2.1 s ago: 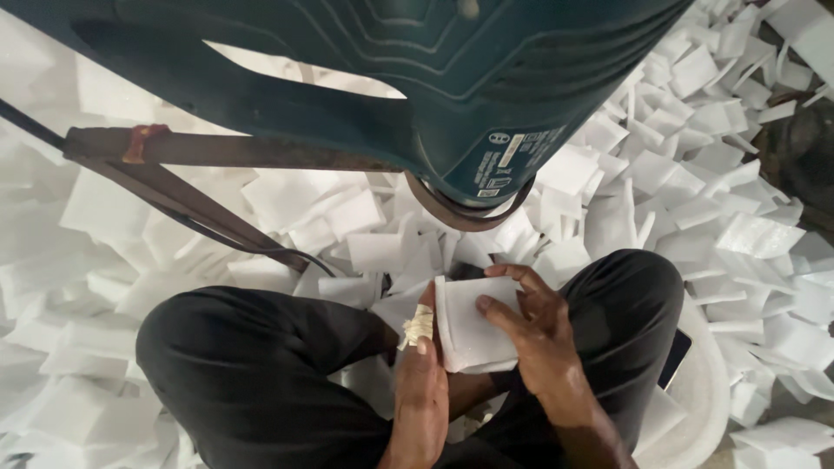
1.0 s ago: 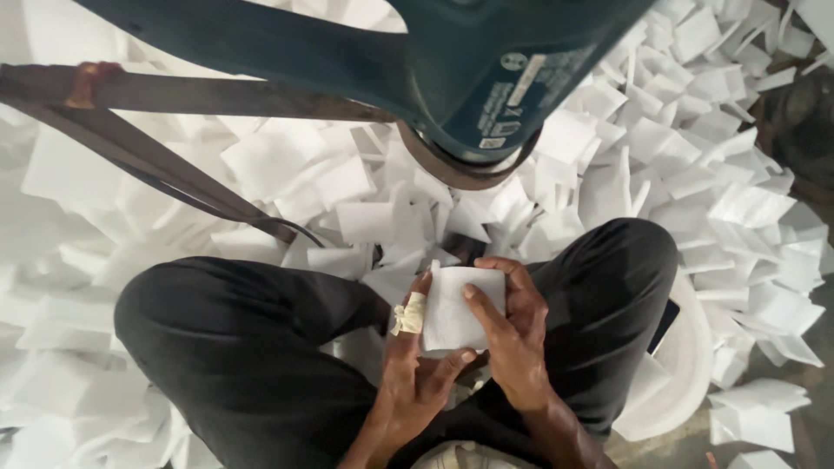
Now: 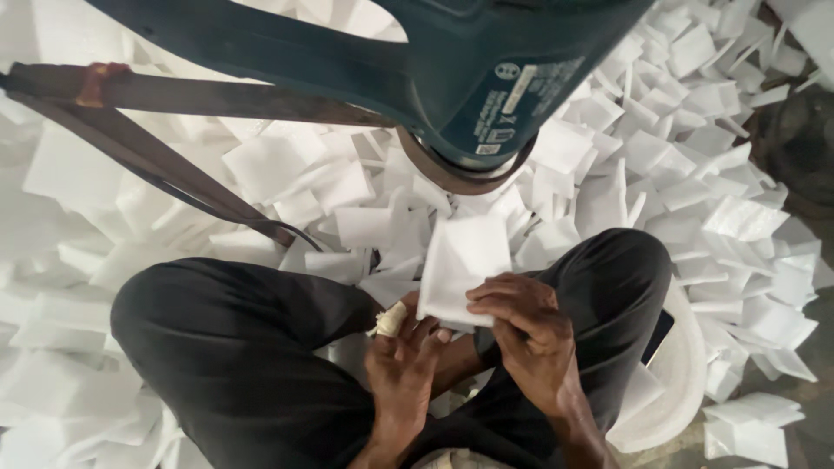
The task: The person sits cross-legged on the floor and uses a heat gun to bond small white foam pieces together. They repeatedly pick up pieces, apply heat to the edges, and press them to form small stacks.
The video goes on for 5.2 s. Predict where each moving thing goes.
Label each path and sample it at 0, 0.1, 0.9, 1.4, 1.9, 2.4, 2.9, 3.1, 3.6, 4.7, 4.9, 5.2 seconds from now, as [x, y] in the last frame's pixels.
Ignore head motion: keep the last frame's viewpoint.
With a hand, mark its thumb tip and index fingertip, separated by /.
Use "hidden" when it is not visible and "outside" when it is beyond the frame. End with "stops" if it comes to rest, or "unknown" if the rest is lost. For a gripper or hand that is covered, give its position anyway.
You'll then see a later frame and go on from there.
white foam corner assembly: [464, 270] [465, 253] [442, 258] [435, 344] [450, 357] [464, 359] [470, 349] [476, 335] [470, 298] [416, 297] [404, 323] [406, 335]
left hand: [444, 333]/[420, 296] [447, 322]/[423, 283] [412, 322]/[405, 294] [390, 361]/[385, 324] [400, 355]/[415, 316] [396, 348]/[429, 318] [376, 333]/[447, 315] [366, 341]/[442, 313] [442, 332]/[469, 341] [423, 335]/[414, 305] [412, 362]/[405, 328] [416, 376]/[413, 343]
right hand: [490, 318]/[476, 305] [495, 307]/[476, 295] [473, 313]/[461, 309] [491, 386]/[477, 388] [499, 333]/[514, 267] [517, 335]/[517, 267] [509, 332]/[522, 280] [516, 321]/[537, 290] [494, 314]/[521, 259] [437, 319]/[469, 264] [428, 346]/[457, 289] [428, 366]/[459, 304]

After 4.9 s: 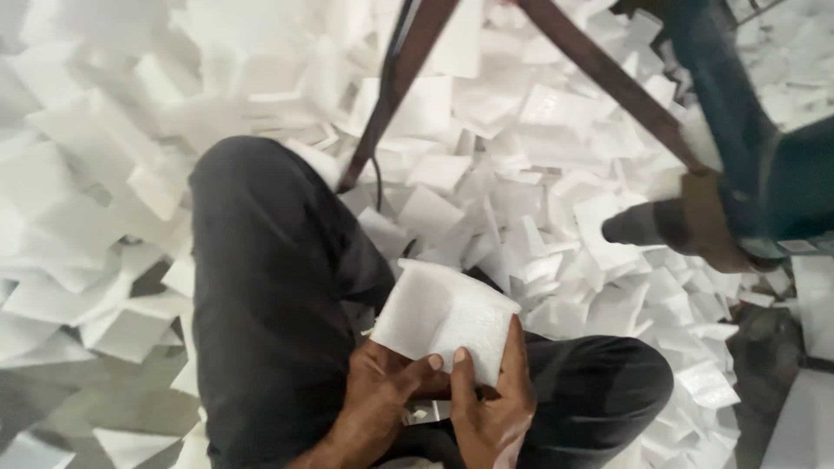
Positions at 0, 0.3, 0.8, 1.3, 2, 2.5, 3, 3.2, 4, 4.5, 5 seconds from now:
white foam corner assembly: [446, 319] [452, 331] [454, 351] [462, 351] [463, 346] [462, 351] [462, 347] [467, 355] [477, 395] [508, 408] [540, 357]
left hand: [440, 358]/[435, 324] [447, 372]/[444, 341] [450, 379]/[445, 340] [455, 375]/[453, 351] [453, 368]/[452, 350] [451, 366]/[447, 346] [452, 367]/[446, 350] [448, 416]/[435, 353] [448, 387]/[464, 343] [478, 387]/[490, 347] [510, 331]/[511, 317]
right hand: [464, 351]/[514, 316] [467, 369]/[523, 330] [467, 390]/[537, 358] [473, 394]/[528, 354] [474, 395]/[518, 355] [472, 396]/[506, 360] [478, 395]/[510, 361] [496, 394]/[523, 363] [518, 404]/[529, 363] [556, 398]/[547, 374] [568, 329]/[558, 312]

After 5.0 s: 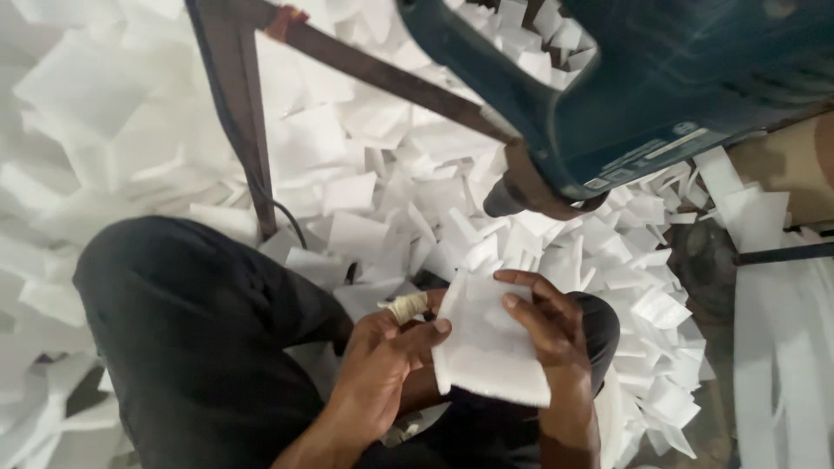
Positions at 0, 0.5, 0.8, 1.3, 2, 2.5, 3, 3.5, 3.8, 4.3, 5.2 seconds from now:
white foam corner assembly: [489, 339] [486, 265] [464, 329] [457, 382] [483, 334] [505, 236] [485, 282] [469, 316] [468, 318] [444, 358] [416, 340]
left hand: [446, 326]/[450, 309] [454, 242]/[457, 221] [434, 308]/[446, 288] [424, 342]/[445, 328] [444, 353]/[450, 331] [454, 247]/[454, 224] [440, 297]/[437, 284] [421, 337]/[417, 324] [407, 343]/[417, 332] [377, 367]/[391, 323] [398, 375]/[382, 336]
right hand: [512, 302]/[500, 288] [540, 236]/[534, 218] [492, 288]/[489, 269] [490, 344]/[496, 320] [475, 360]/[479, 358] [482, 248]/[478, 242] [459, 311]/[457, 310] [433, 357]/[436, 352] [447, 354]/[446, 356] [472, 341]/[491, 321] [451, 381]/[431, 349]

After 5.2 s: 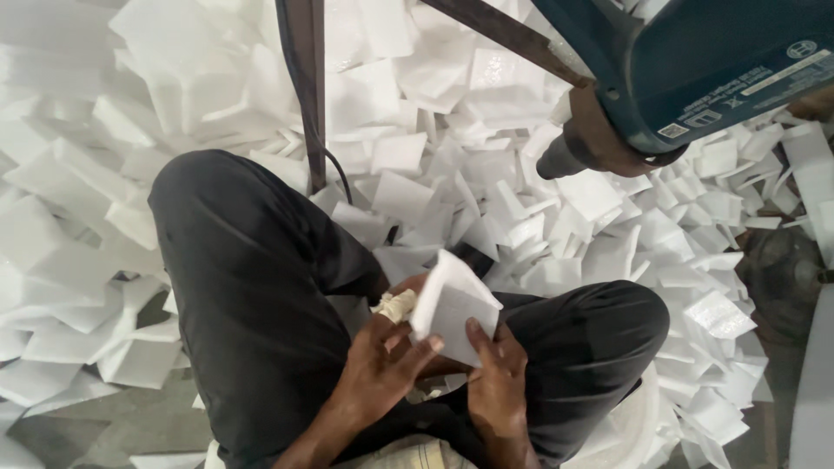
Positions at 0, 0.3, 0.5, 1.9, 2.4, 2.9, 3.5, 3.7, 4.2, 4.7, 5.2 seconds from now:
white foam corner assembly: [455, 310] [423, 300] [265, 305] hidden hidden hidden hidden hidden hidden hidden hidden
folded white foam piece: hidden hidden hidden [505, 237] [518, 249] [523, 243] [513, 286] [503, 288] [496, 292] [499, 297] [507, 287]
triangular white foam piece: hidden hidden hidden hidden [451, 265] [440, 253] [453, 260] [457, 264] [460, 276] [426, 256] [460, 275]
left hand: [434, 337]/[423, 301] [382, 319]/[381, 323] [219, 347]/[229, 325] [450, 323]/[453, 312] [433, 283]/[445, 265] [432, 294]/[442, 274] [445, 278]/[446, 240] [449, 287]/[452, 256] [470, 300]/[477, 266] [446, 263]/[444, 245] [455, 281]/[475, 260]
right hand: [483, 358]/[468, 322] [446, 377]/[448, 349] [476, 377]/[476, 331] [538, 250]/[542, 227] [546, 267]/[539, 224] [515, 293]/[542, 255] [520, 309]/[552, 278] [507, 310]/[535, 280] [526, 301]/[521, 295] [520, 305]/[538, 282] [525, 308]/[551, 288]

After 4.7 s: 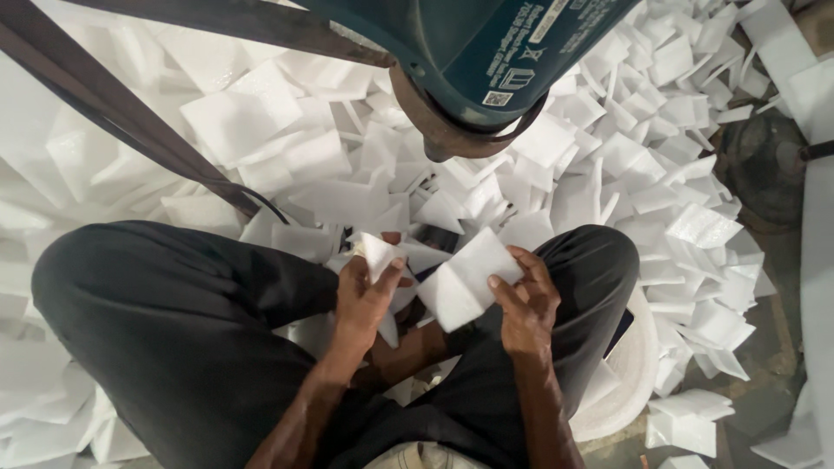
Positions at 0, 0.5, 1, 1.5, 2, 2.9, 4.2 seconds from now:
folded white foam piece: [469, 279] [472, 267] [465, 262] [462, 298] [448, 314] [454, 310] [447, 312]
triangular white foam piece: [379, 261] [404, 278] [400, 268] [422, 303] [407, 324] [416, 314] [407, 313]
left hand: [400, 262]/[397, 243] [402, 284]/[415, 259] [405, 277]/[397, 244] [423, 322]/[417, 287] [422, 335]/[405, 274] [424, 337]/[408, 277] [381, 326]/[395, 279]
right hand: [492, 283]/[507, 252] [494, 286]/[520, 255] [482, 288]/[498, 273] [472, 320]/[496, 259] [461, 326]/[478, 267] [465, 321]/[492, 269] [456, 318]/[481, 264]

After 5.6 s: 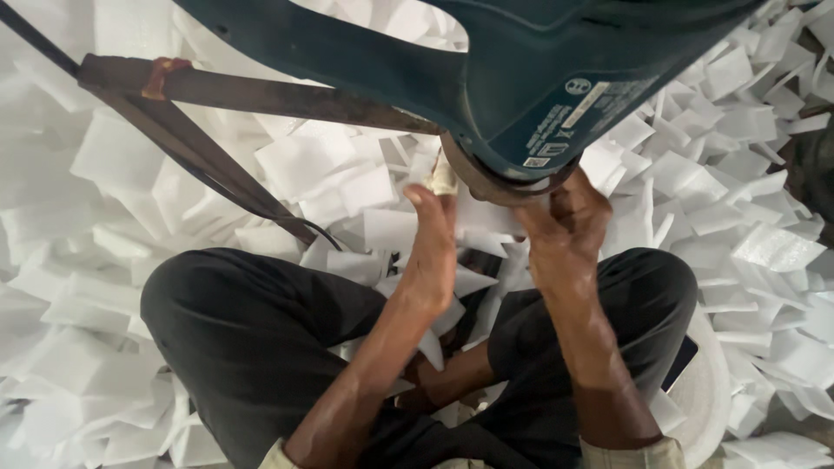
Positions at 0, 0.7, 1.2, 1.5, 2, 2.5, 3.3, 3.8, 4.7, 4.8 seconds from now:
folded white foam piece: [487, 219] [471, 301] [478, 309] [480, 312] [480, 298] [499, 337] [497, 334] [497, 324] [495, 255] [488, 281]
triangular white foam piece: [457, 219] [437, 302] [442, 311] [442, 314] [430, 303] [445, 323] [457, 326] [458, 318] [454, 253] [453, 281]
left hand: [408, 207]/[418, 187] [403, 321]/[423, 261] [391, 352]/[428, 272] [377, 373]/[436, 278] [420, 322]/[417, 278] [462, 350]/[440, 285] [457, 340]/[457, 292] [449, 340]/[451, 286] [486, 278]/[465, 225] [501, 325]/[496, 307]
right hand: [517, 190]/[523, 160] [474, 302]/[489, 259] [487, 310]/[499, 266] [501, 323]/[511, 263] [494, 348]/[512, 309] [494, 349]/[528, 284] [497, 326]/[505, 297] [496, 309]/[495, 282] [491, 242]/[498, 215] [482, 280]/[487, 256]

